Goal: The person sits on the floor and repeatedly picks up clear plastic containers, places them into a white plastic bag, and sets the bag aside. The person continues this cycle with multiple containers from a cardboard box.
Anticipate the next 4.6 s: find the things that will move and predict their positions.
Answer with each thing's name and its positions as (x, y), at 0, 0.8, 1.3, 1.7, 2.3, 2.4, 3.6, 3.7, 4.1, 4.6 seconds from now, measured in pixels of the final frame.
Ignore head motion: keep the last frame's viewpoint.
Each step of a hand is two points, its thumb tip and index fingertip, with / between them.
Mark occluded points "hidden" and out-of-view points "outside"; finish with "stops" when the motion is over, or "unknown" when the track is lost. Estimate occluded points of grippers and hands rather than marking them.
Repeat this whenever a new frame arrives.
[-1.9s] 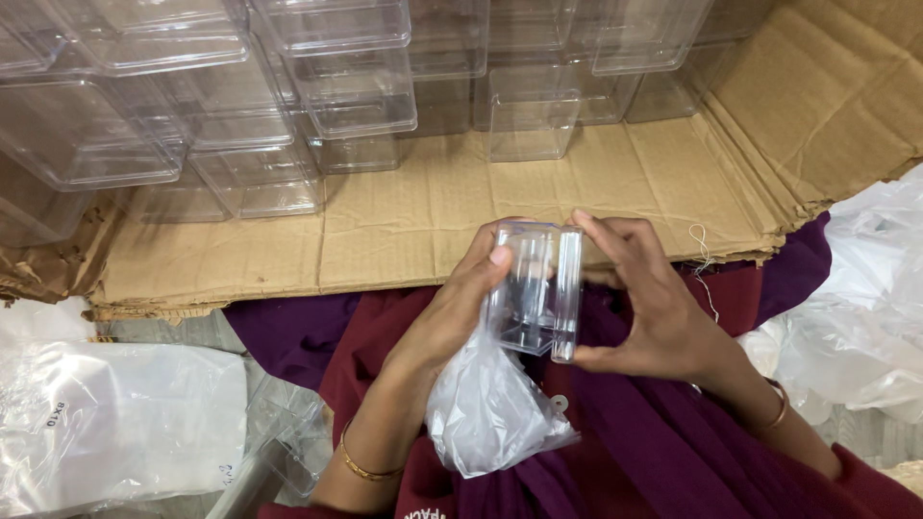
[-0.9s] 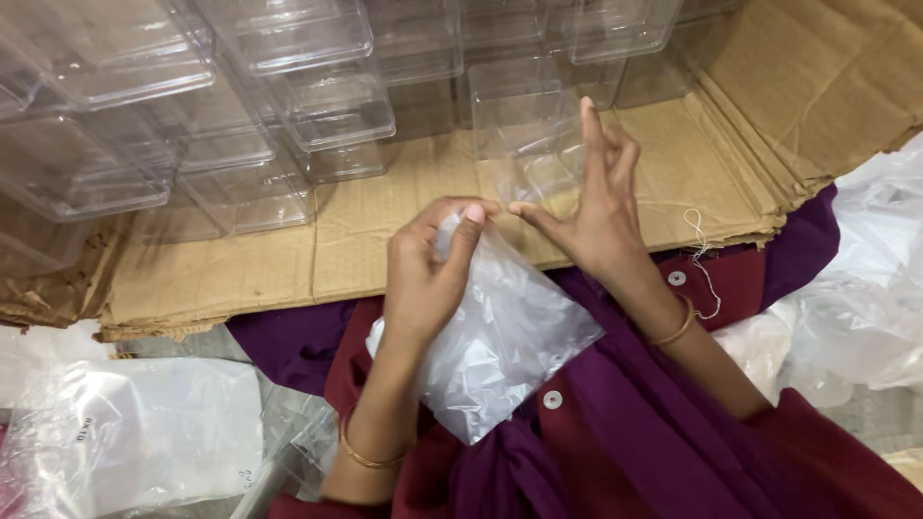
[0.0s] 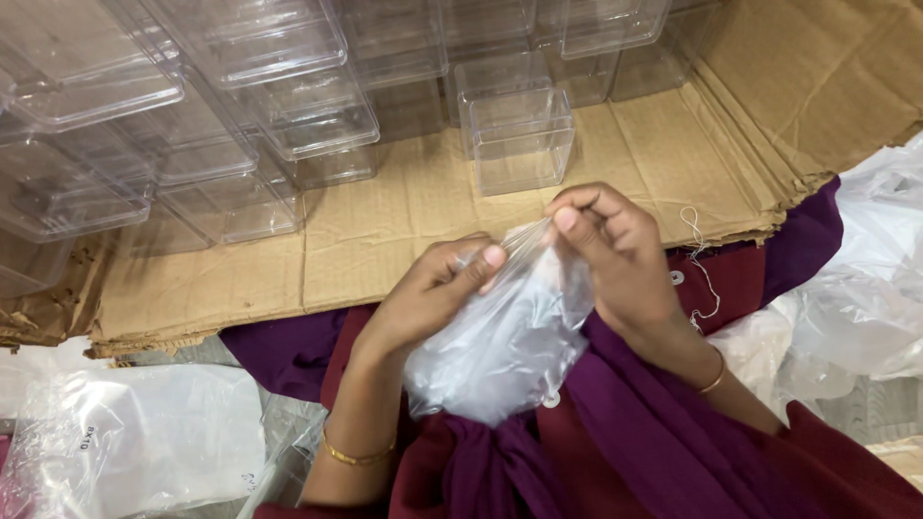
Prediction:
clear plastic container: (519, 141) (560, 262) (631, 395) hidden hidden hidden hidden hidden hidden hidden
clear plastic container: (503, 89) (503, 89) (503, 89) (503, 89) (503, 89) (503, 89) (560, 297) (542, 298) (525, 314) (511, 312)
bunch of translucent plastic bags: (498, 332) (450, 355) (471, 328) (520, 314) (517, 326) (496, 334) (476, 395) (468, 403) (434, 393) (439, 372)
translucent plastic bag: hidden (578, 342) (626, 395) hidden hidden hidden hidden hidden hidden hidden
translucent plastic bag: hidden hidden hidden hidden hidden (553, 308) (598, 364) (604, 397) (571, 363) (540, 358)
left hand: (487, 247)/(486, 280) (488, 229)/(498, 220) (568, 224)/(575, 204) (559, 233)/(555, 233) (555, 241)/(553, 267) (495, 212)/(490, 249) (522, 291)/(525, 276) (518, 326)/(517, 307) (484, 325)/(469, 301) (473, 308)/(458, 294)
right hand: (562, 233)/(549, 238) (615, 209)/(598, 204) (712, 282)/(644, 291) outside (593, 247)/(575, 253) (633, 290)/(605, 310) (618, 300)/(609, 279) (620, 320)/(609, 300) (571, 354)/(578, 299) (562, 353)/(548, 278)

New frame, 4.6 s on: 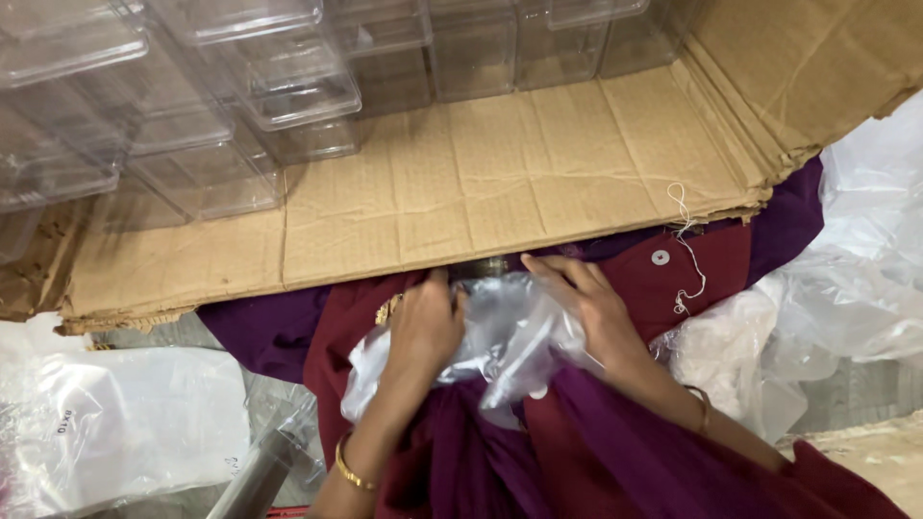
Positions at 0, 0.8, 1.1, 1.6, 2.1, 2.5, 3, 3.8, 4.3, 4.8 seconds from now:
clear plastic container: (498, 293) (533, 249) (539, 267) (637, 355) hidden hidden hidden hidden hidden hidden
clear plastic container: hidden hidden hidden hidden hidden hidden (603, 15) (594, 277) hidden hidden
bunch of translucent plastic bags: (425, 353) (433, 322) (443, 331) (478, 297) (531, 280) (543, 286) (480, 194) (470, 318) (557, 198) (566, 118)
translucent plastic bag: (526, 339) (593, 358) (608, 354) (636, 349) hidden hidden hidden hidden hidden hidden
translucent plastic bag: hidden hidden hidden hidden hidden hidden (622, 118) (636, 369) (920, 241) hidden
left hand: (460, 289)/(445, 275) (466, 218)/(474, 213) (473, 227)/(482, 224) (583, 184)/(581, 162) (586, 205)/(595, 200) (564, 194)/(559, 219) outside (537, 218)/(545, 207) (596, 44)/(584, 29) outside
right hand: (549, 334)/(535, 258) (593, 229)/(595, 188) (593, 238)/(586, 221) (704, 289)/(661, 272) unknown

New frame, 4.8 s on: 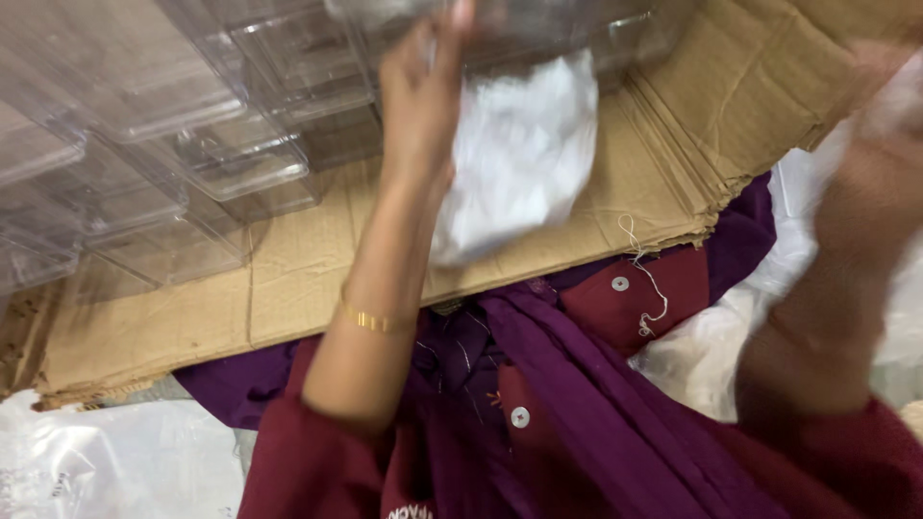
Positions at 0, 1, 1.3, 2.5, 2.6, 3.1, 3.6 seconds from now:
clear plastic container: hidden hidden hidden (537, 226) (495, 245) (470, 246) (470, 246)
bunch of translucent plastic bags: (512, 159) (386, 258) (393, 317) (398, 357) (402, 361) (397, 365) (403, 388)
left hand: (458, 29)/(480, 36) (428, 89)/(358, 54) (444, 171)/(364, 156) (395, 295)/(388, 239) (404, 294)/(417, 274) (437, 301)/(441, 290) (373, 292)/(384, 327)
right hand: (795, 78)/(887, 18) (624, 161)/(660, 86) (510, 187)/(520, 107) (607, 236)/(624, 190) (530, 253)/(525, 218) (473, 315)/(469, 303) (550, 337)/(549, 356)

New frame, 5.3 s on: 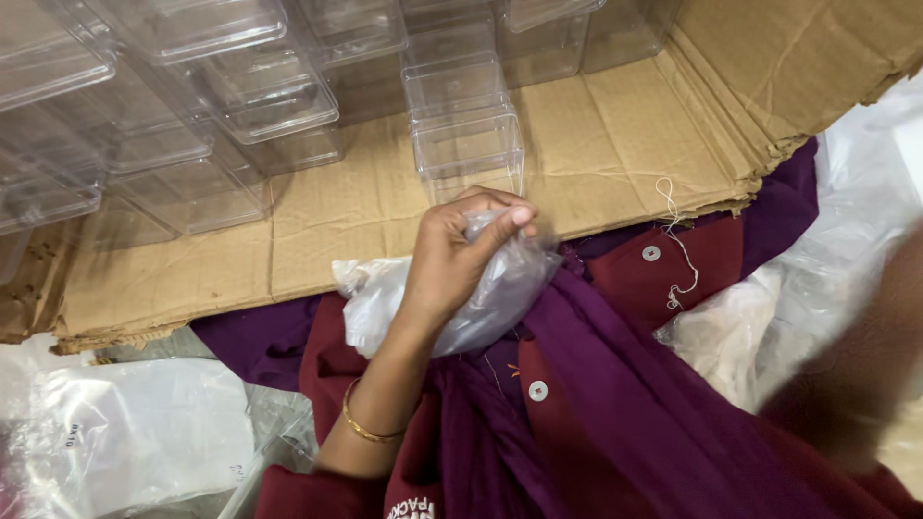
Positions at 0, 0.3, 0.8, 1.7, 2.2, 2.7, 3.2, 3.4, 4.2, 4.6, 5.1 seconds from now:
clear plastic container: (469, 159) (469, 159) (469, 159) (512, 270) (624, 360) hidden hidden hidden hidden hidden hidden
clear plastic container: (454, 97) (454, 97) (454, 97) (454, 97) (454, 97) (454, 97) (454, 97) (454, 97) (463, 126) (511, 262) (751, 285)
bunch of translucent plastic bags: (461, 296) (466, 300) (468, 323) (428, 344) (442, 298) (482, 295) (478, 303) (482, 291) (441, 270) (447, 343) (499, 308)
translucent plastic bag: hidden hidden hidden (527, 305) (650, 367) hidden hidden hidden hidden hidden hidden
translucent plastic bag: hidden hidden hidden hidden hidden hidden hidden hidden (480, 189) (541, 277) (764, 289)
left hand: (527, 215)/(531, 223) (501, 214)/(516, 206) (455, 226)/(481, 259) (441, 232)/(451, 224) (542, 185)/(554, 170) (506, 202)/(528, 196) (501, 217)/(515, 199) (497, 216)/(512, 215) (410, 115)/(392, 85) (455, 236)/(464, 221) (533, 193)/(532, 179)
right hand: (879, 133)/outside (560, 249)/(555, 238) (572, 240)/(555, 267) (544, 228)/(545, 209) (656, 290)/(594, 251) (883, 145)/outside (558, 228)/(555, 217) (566, 214)/(560, 209) (535, 94)/(518, 69) (557, 208)/(551, 196) (773, 215)/(709, 174)

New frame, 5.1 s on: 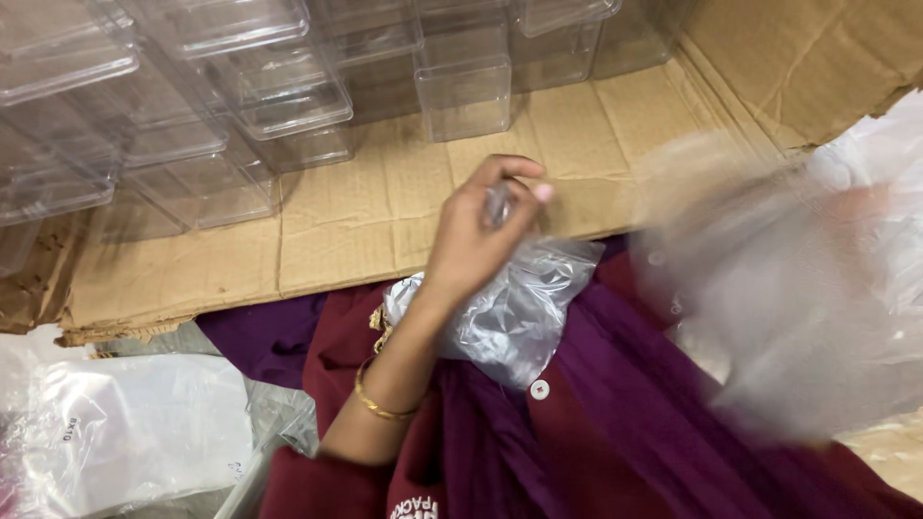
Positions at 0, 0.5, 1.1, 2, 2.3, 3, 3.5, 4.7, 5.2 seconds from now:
clear plastic container: (464, 94) (464, 94) (464, 94) (494, 157) (535, 264) (764, 301) hidden hidden hidden
bunch of translucent plastic bags: (505, 310) (520, 300) (511, 302) (467, 283) (471, 348) (528, 289) (535, 273) (571, 95) (567, 208)
translucent plastic bag: hidden hidden hidden (509, 227) (543, 317) (758, 309) hidden hidden hidden
left hand: (542, 196)/(540, 182) (518, 191)/(539, 190) (514, 192)/(519, 222) (434, 179)/(431, 166) (471, 253)/(491, 244) (563, 199)/(577, 182) (532, 176)/(563, 178) outside (429, 125)/(427, 91)
right hand: (782, 222)/(718, 181) (857, 134)/outside (574, 215)/(561, 213) (584, 162)/(559, 129) (600, 245)/(586, 230) (719, 268)/(663, 255) (832, 142)/(916, 92) outside (541, 123)/(561, 53)

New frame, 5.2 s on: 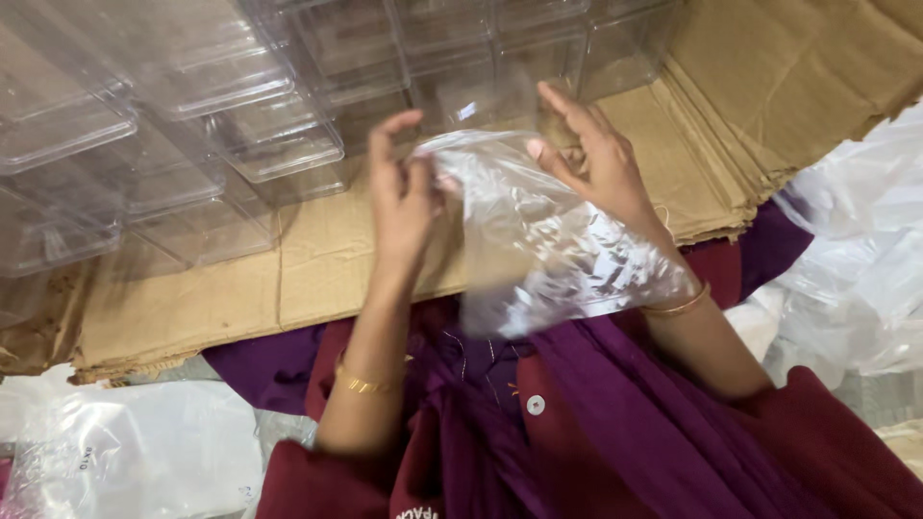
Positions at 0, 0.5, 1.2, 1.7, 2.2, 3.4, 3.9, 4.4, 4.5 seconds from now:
clear plastic container: (479, 112) (469, 100) (493, 241) (490, 272) (507, 289) (512, 299) (510, 105) (467, 117) (467, 117)
bunch of translucent plastic bags: (555, 238) (240, 119) (501, 140) (501, 140) (501, 140) (501, 140) (472, 322) (553, 361) (555, 353)
left hand: (420, 154)/(417, 121) (347, 243)/(328, 199) (393, 212)/(463, 172) (424, 224)/(511, 201) (457, 230)/(524, 218) (480, 240)/(539, 240) (379, 402)/(428, 407) (458, 245)/(469, 232) (448, 246)/(460, 232)
right hand: (530, 147)/(548, 79) (437, 150)/(479, 51) (647, 221)/(626, 191) (545, 293)/(576, 245) (547, 364)/(576, 209) (523, 376)/(555, 225) (482, 140)/(563, 42) (565, 304)/(553, 303) (614, 308)/(582, 284)

